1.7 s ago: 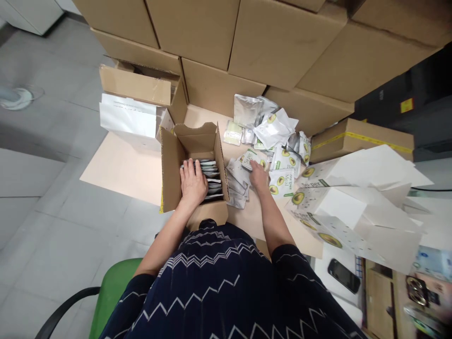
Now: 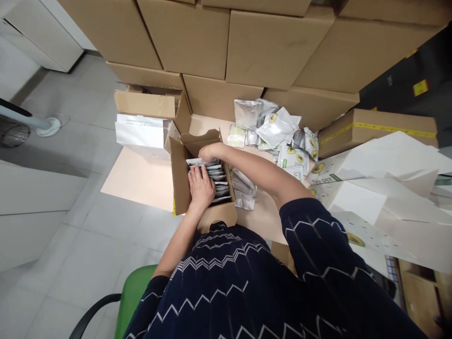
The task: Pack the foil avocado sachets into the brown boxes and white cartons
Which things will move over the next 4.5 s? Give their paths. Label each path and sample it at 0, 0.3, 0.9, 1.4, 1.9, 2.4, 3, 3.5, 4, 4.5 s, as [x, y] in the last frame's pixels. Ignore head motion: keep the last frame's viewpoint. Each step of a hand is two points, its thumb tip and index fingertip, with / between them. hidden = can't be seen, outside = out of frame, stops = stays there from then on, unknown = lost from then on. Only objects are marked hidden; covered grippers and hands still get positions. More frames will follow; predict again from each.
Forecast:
foil avocado sachet: hidden hidden hidden [256, 164] [276, 133] [203, 150] [202, 160] [203, 163] stops
foil avocado sachet: hidden hidden hidden hidden [250, 171] hidden hidden hidden [251, 169] [258, 164]
right hand: [208, 162]/[206, 163] [204, 167]/[205, 166] [204, 153]/[198, 149] [257, 184]/[252, 169] [283, 144]/[280, 134] [213, 148]/[207, 145] [210, 162]/[208, 160] [207, 164]/[204, 164] [244, 181]/[246, 167] [261, 169]/[257, 164]

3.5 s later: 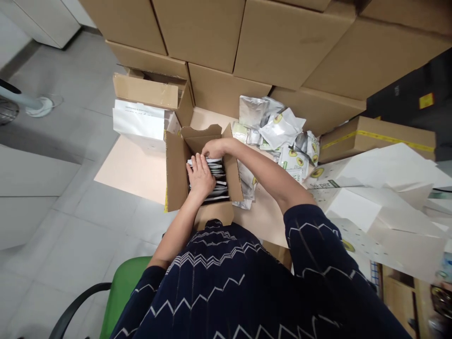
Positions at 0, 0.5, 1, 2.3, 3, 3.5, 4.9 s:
foil avocado sachet: hidden [252, 168] [259, 164] [202, 157] [202, 157] [205, 156] hidden
foil avocado sachet: hidden [244, 177] [244, 177] [244, 177] [244, 177] [244, 177] [198, 149]
right hand: [208, 160]/[204, 160] [243, 180]/[247, 166] [262, 170]/[257, 163] [210, 161]/[208, 156] [210, 159]/[209, 158] [247, 145]/[245, 140] [208, 149]/[202, 148]

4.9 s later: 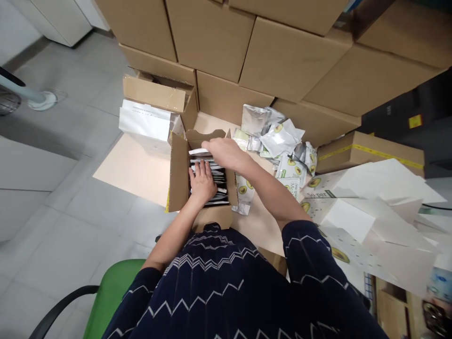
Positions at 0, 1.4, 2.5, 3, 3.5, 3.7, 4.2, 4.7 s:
foil avocado sachet: [244, 188] [244, 188] [245, 183] [231, 137] [196, 144] [199, 149] stops
left hand: [213, 182]/[206, 162] [210, 177]/[204, 157] [209, 177]/[203, 158] [210, 178]/[206, 161] [210, 179]/[207, 162] [210, 179]/[207, 163] [211, 181]/[208, 163] [227, 206]/[230, 182]
right hand: [212, 152]/[206, 151] [207, 154]/[207, 153] [250, 194]/[241, 184] [252, 145]/[242, 145] [209, 144]/[205, 145] [212, 146]/[209, 148] [201, 153]/[204, 150] [214, 148]/[212, 148]

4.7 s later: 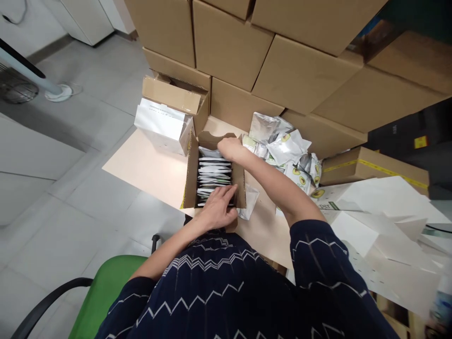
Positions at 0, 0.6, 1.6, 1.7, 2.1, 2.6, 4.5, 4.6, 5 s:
brown cardboard box with yellow tape: [213, 175] [204, 172] [203, 174] [203, 175] [204, 170] [205, 168] hidden [158, 150] [160, 152]
foil avocado sachet: [211, 153] [228, 156] hidden hidden hidden hidden hidden hidden hidden
white avocado-print carton: [378, 254] [378, 254] [378, 254] [378, 254] [378, 254] [378, 254] [378, 254] [373, 247] [358, 244]
left hand: [234, 207]/[238, 184] [195, 209]/[204, 198] [173, 190]/[176, 182] [178, 185]/[185, 180] [177, 205]/[187, 191] [188, 182]/[152, 153] unknown
right hand: [224, 150]/[221, 150] [239, 165]/[239, 168] [228, 186]/[213, 162] [230, 195]/[214, 169] [246, 175]/[236, 169] [227, 162]/[231, 133] [291, 201]/[293, 194] [326, 212]/[338, 208] [351, 236]/[362, 247]

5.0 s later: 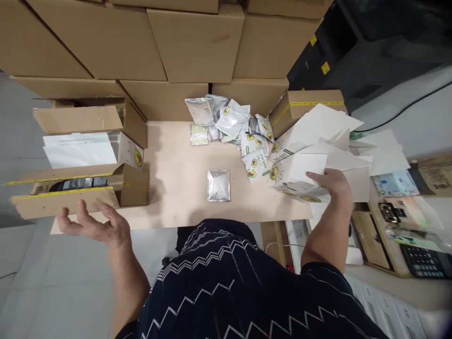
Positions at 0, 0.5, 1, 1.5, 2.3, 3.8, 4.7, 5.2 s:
white avocado-print carton: [311, 176] [250, 188] [171, 179] [165, 183] [169, 181] [183, 190] [198, 184] [198, 184]
silver foil sachet: [219, 186] [219, 186] [219, 186] [219, 186] [219, 186] [237, 164] [204, 206] [209, 208]
left hand: [110, 207]/[85, 201] [149, 206]/[148, 190] [161, 221]/[167, 214] [180, 215]/[184, 200] [180, 207]/[181, 208] [186, 221]/[198, 213] [203, 214]/[199, 200] [203, 214]/[203, 204]
right hand: [305, 173]/[315, 177] [321, 203]/[321, 215] [190, 213]/[187, 218] [183, 235]/[179, 216] [195, 202]/[191, 191] [246, 167]/[251, 168] [205, 208]/[205, 211] [238, 154]/[236, 151]

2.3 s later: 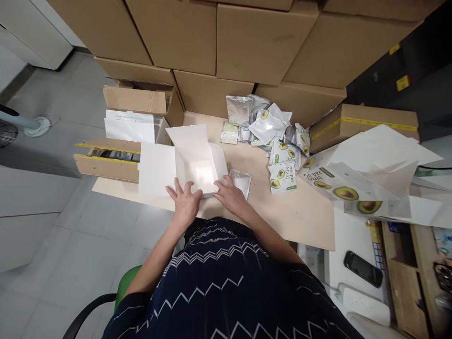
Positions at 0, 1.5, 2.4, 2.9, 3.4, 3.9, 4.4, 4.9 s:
white avocado-print carton: [196, 169] [207, 181] [222, 179] stops
silver foil sachet: [241, 183] [267, 169] [222, 201] [226, 204] [226, 206] stops
foil avocado sachet: [282, 176] [282, 176] [282, 176] [282, 176] [280, 188] [272, 197] [296, 176] [221, 196]
left hand: [199, 196]/[200, 197] [201, 211]/[214, 206] [218, 209]/[218, 195] [218, 209]/[221, 199] [219, 209]/[222, 205] [219, 209]/[222, 205] [218, 209]/[222, 205] [219, 209]/[220, 202]
right hand: [214, 195]/[213, 184] [275, 174]/[280, 176] [222, 204]/[221, 207] [269, 159]/[267, 155] [280, 180]/[278, 173] [270, 195]/[278, 187] [302, 179]/[301, 176] [221, 192]/[218, 193]

